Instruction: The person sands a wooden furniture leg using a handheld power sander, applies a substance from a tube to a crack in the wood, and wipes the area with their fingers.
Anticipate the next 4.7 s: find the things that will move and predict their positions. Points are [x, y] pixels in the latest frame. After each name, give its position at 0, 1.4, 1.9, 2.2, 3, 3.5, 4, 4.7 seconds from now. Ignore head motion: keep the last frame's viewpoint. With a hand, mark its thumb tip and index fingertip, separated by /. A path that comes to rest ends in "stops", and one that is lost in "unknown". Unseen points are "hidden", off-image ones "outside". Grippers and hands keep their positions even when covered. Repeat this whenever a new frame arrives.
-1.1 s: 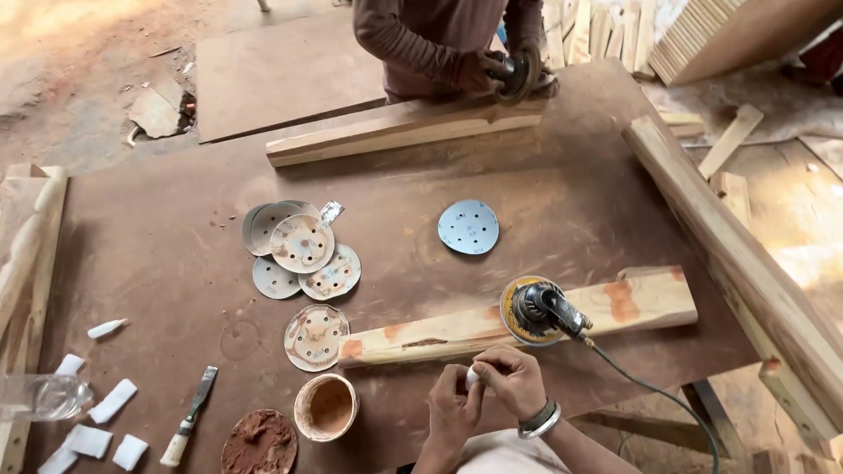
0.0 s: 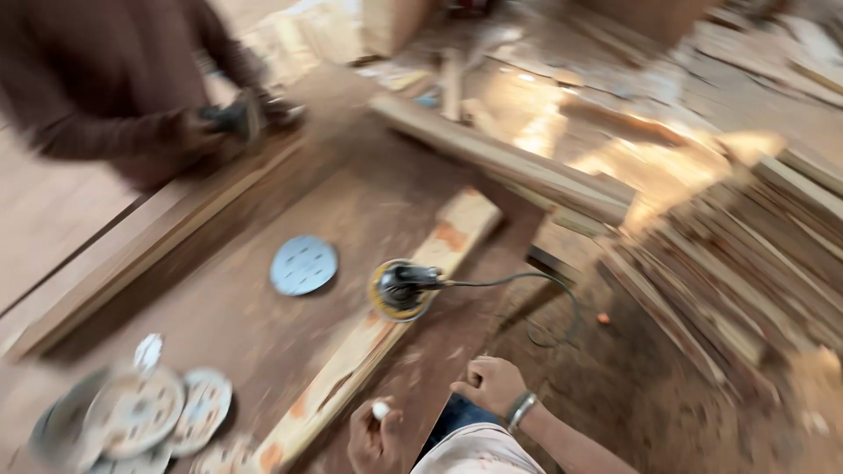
small white glue tube: [381, 411] outside outside outside outside outside outside outside
black and yellow power sander: [403, 287] [403, 287] [403, 287] [403, 287] [403, 287] [403, 287] [393, 293] [345, 296]
left hand: [393, 410]/[383, 402] outside outside outside outside outside outside [339, 373]/[323, 367]
right hand: [458, 384]/[480, 386] [419, 386]/[422, 380] [412, 375]/[426, 368] [427, 368]/[429, 364] [435, 361]/[428, 353] [434, 355]/[431, 345] [428, 291]/[403, 249] [368, 282]/[363, 247]

